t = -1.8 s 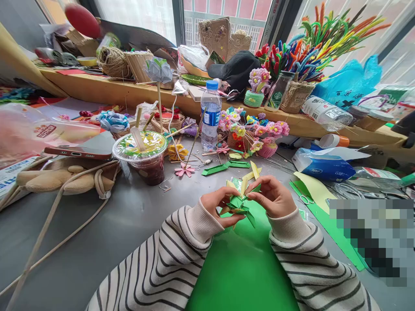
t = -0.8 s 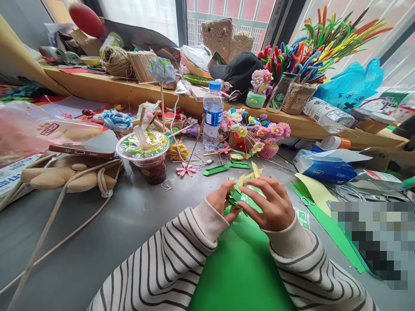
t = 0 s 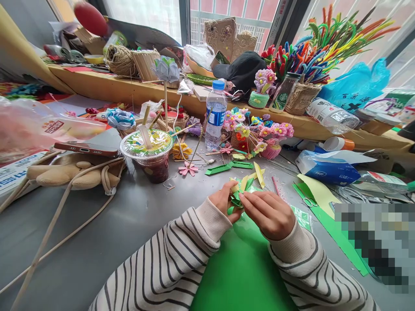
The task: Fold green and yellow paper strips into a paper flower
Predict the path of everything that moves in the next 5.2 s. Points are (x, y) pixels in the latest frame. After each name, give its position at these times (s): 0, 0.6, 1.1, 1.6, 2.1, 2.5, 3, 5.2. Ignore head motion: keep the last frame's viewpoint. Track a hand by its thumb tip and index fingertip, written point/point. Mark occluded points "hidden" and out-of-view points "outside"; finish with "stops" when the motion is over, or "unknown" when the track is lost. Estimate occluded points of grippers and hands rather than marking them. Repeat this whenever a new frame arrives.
green and yellow folded paper flower: (238, 196) (239, 202) (234, 209) (232, 210) (232, 210) (233, 203) (241, 209) (239, 183)
left hand: (242, 208)/(240, 183) (237, 188)/(231, 185) (239, 190)/(230, 190) (237, 189)/(228, 192) (238, 189)/(228, 192) (234, 186)/(225, 188) (241, 193)/(233, 192) unknown
right hand: (249, 205)/(241, 199) (247, 206)/(241, 197) (242, 211)/(237, 205) (243, 213)/(236, 207) (244, 213)/(238, 209) (244, 211)/(240, 205) (250, 191)/(253, 193) (263, 180)/(263, 182)

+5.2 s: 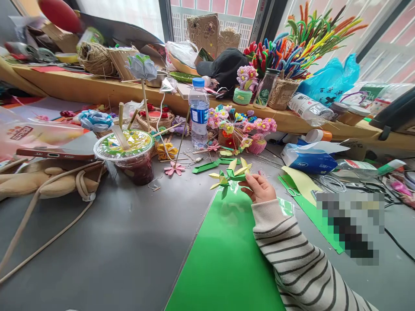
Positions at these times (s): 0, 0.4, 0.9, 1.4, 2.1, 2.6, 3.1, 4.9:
green and yellow folded paper flower: (224, 180) (225, 179) (230, 167) (227, 167) (225, 173) (225, 173) (223, 174) (223, 177)
right hand: (246, 175)/(248, 177) (246, 175)/(247, 177) (249, 174)/(250, 176) (240, 179)/(238, 180) (233, 183)/(232, 184) (232, 187)/(232, 187) stops

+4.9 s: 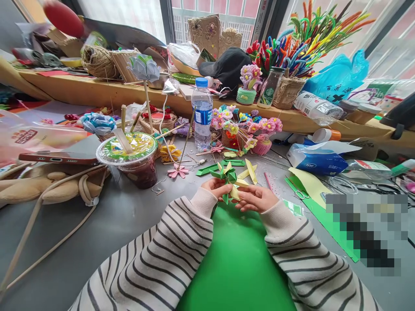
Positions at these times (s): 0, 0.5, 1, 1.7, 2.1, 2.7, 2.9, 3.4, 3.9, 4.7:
right hand: (238, 194)/(236, 193) (247, 197)/(237, 195) (247, 200)/(235, 195) (240, 201)/(233, 195) (241, 202)/(232, 195) (240, 206)/(232, 199) (241, 207)/(231, 200) (240, 205)/(231, 200) (245, 201)/(235, 194) (245, 201)/(232, 193)

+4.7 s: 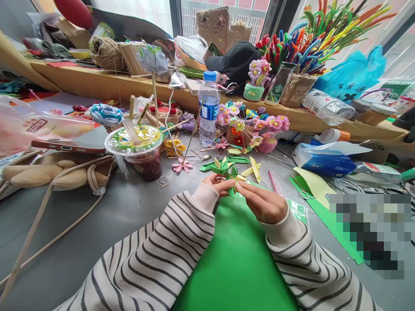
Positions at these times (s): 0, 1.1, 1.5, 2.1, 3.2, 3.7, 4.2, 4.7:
green and yellow folded paper flower: (227, 173) (239, 180) (238, 182) (243, 175) (246, 172) (243, 171) (239, 170) (236, 170)
left hand: (237, 181)/(230, 177) (244, 189)/(240, 182) (246, 192)/(239, 182) (244, 200)/(241, 177) (245, 191)/(235, 177) (245, 192)/(235, 176) (242, 190)/(232, 176) (239, 190)/(230, 177)
right hand: (249, 198)/(237, 188) (242, 194)/(247, 200) (241, 195)/(241, 199) (244, 189)/(241, 186) (245, 185)/(243, 182) (246, 185)/(242, 183) (246, 189)/(243, 187) (242, 191)/(240, 181)

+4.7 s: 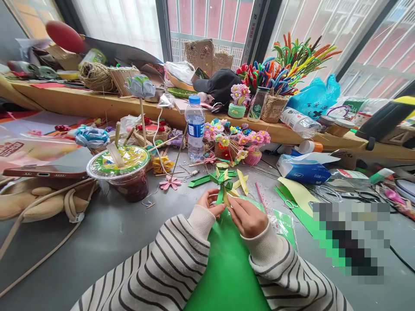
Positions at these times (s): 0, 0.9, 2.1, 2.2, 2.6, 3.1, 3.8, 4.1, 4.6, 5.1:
green and yellow folded paper flower: (224, 185) (223, 184) (224, 181) (225, 180) (225, 182) (224, 183) (230, 192) (231, 191) (229, 198) (230, 205)
left hand: (227, 205)/(219, 192) (228, 203)/(218, 193) (231, 198)/(221, 189) (232, 199)/(222, 189) (231, 200)/(222, 190) (227, 195)/(226, 193) (225, 195)/(219, 198) (228, 196)/(226, 196) (226, 195)/(223, 185) (232, 199)/(231, 197)
right hand: (230, 206)/(228, 197) (228, 203)/(226, 194) (233, 200)/(228, 186) (233, 200)/(229, 186) (229, 200)/(228, 188) (238, 200)/(237, 187) (238, 198)/(238, 192) (235, 200)/(237, 194) (236, 200)/(238, 194) (244, 189)/(240, 205)

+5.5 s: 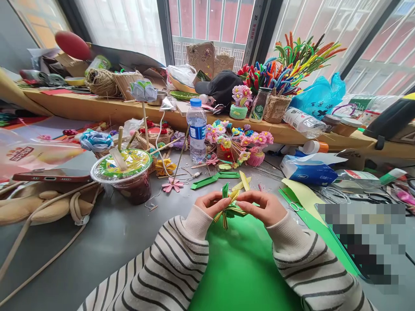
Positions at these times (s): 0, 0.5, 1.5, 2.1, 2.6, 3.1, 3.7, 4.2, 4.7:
left hand: (232, 199)/(232, 198) (230, 202)/(232, 198) (227, 201)/(229, 200) (228, 200)/(229, 200) (226, 195)/(229, 195) (224, 192)/(230, 194) (233, 206)/(234, 201) stops
right hand: (237, 205)/(235, 201) (237, 204)/(232, 200) (236, 204)/(229, 203) (238, 204)/(230, 203) (246, 192)/(239, 192) (238, 207)/(232, 202) (243, 203)/(238, 196) (240, 207)/(233, 201) (240, 206)/(234, 202)

